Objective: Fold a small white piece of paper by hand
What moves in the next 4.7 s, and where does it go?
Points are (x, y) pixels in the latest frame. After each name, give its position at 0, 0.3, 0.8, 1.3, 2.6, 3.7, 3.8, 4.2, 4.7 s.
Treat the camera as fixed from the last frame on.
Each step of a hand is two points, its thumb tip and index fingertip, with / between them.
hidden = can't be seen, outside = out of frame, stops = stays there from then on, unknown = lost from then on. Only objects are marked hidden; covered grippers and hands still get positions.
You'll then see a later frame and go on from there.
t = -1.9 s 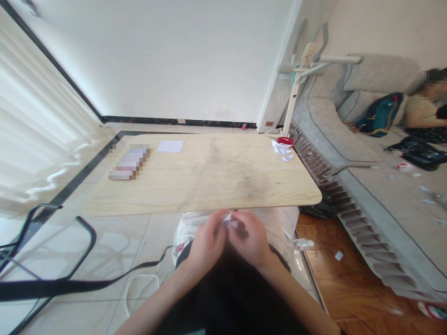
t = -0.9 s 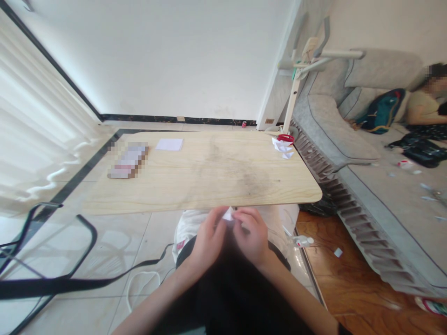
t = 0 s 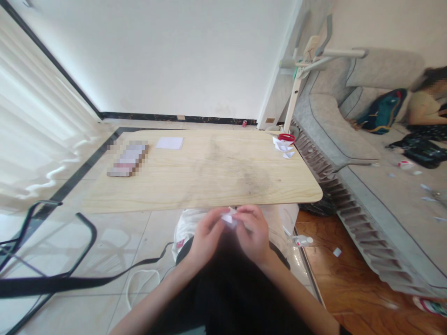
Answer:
left hand: (224, 219)/(229, 213) (226, 219)/(231, 213) (225, 220)/(232, 221) (225, 223)/(235, 219) (227, 229)/(234, 229) (223, 230)/(229, 229) (223, 231)/(230, 230) (226, 225)/(228, 231) (226, 228)/(228, 237)
right hand: (240, 221)/(232, 218) (240, 222)/(233, 218) (237, 222)/(234, 221) (238, 218)/(239, 209) (234, 227)/(234, 209) (235, 228)/(230, 218) (235, 230)/(229, 219) (236, 227)/(229, 220) (235, 226)/(226, 216)

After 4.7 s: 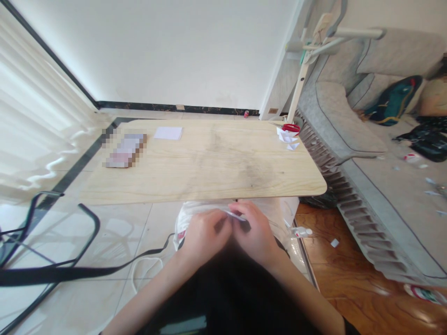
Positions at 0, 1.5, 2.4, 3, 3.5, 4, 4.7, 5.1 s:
left hand: (227, 221)/(229, 229) (226, 211)/(226, 217) (228, 213)/(227, 219) (223, 216)/(226, 205) (226, 211)/(228, 220) (233, 221)/(237, 219) (229, 218)/(232, 217) (229, 219)/(232, 218)
right hand: (236, 219)/(227, 209) (239, 213)/(237, 210) (236, 212)/(235, 209) (240, 218)/(235, 215) (238, 218)/(234, 209) stops

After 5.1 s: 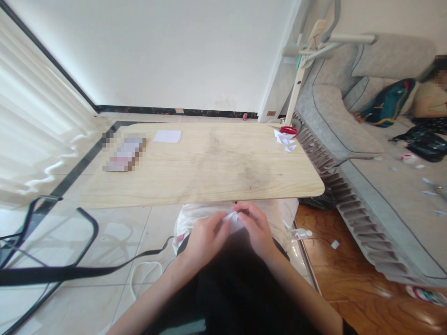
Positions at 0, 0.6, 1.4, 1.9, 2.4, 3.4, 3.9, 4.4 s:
right hand: (239, 214)/(234, 211) (236, 215)/(234, 210) (236, 218)/(232, 210) (236, 218)/(232, 209) (235, 218)/(232, 209) (233, 213)/(233, 215) (235, 212)/(235, 216) (231, 215)/(230, 222)

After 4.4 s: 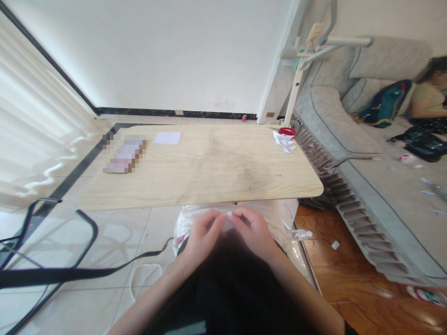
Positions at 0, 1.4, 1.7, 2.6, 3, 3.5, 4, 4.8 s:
left hand: (225, 215)/(226, 224) (227, 224)/(226, 235) (221, 211)/(228, 229) (235, 222)/(235, 233) (236, 225)/(236, 237) (234, 223)/(234, 236) (231, 223)/(227, 238) (231, 217)/(231, 231)
right hand: (231, 216)/(230, 223) (234, 213)/(233, 215) (232, 220)/(226, 219) (233, 215)/(234, 217) (237, 211)/(237, 216) (237, 212)/(238, 216) (234, 214)/(236, 224) (236, 212)/(239, 223)

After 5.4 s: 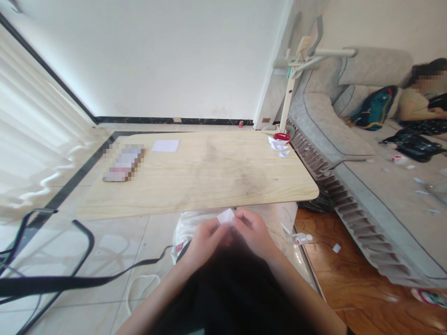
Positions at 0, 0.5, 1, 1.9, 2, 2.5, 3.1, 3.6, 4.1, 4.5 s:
left hand: (230, 222)/(231, 235) (227, 222)/(231, 230) (223, 218)/(225, 221) (230, 224)/(234, 218) (226, 223)/(230, 215) (221, 222)/(220, 221) (223, 225)/(221, 228) (223, 225)/(221, 227) (225, 227)/(231, 222) (222, 226)/(230, 223)
right hand: (233, 218)/(233, 226) (233, 217)/(233, 217) (230, 232)/(223, 220) (232, 220)/(229, 221) (230, 223)/(228, 221) (234, 222)/(232, 219) (235, 222)/(235, 222) (233, 224)/(234, 213) (232, 222)/(228, 218) (229, 224)/(224, 218)

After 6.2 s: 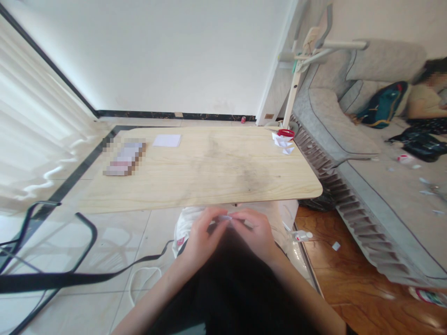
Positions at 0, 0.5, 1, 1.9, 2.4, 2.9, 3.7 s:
left hand: (225, 221)/(226, 215) (228, 223)/(230, 221) (227, 224)/(231, 224) (227, 225)/(233, 226) (228, 227)/(234, 227) (226, 225)/(229, 224) (225, 219)/(223, 213)

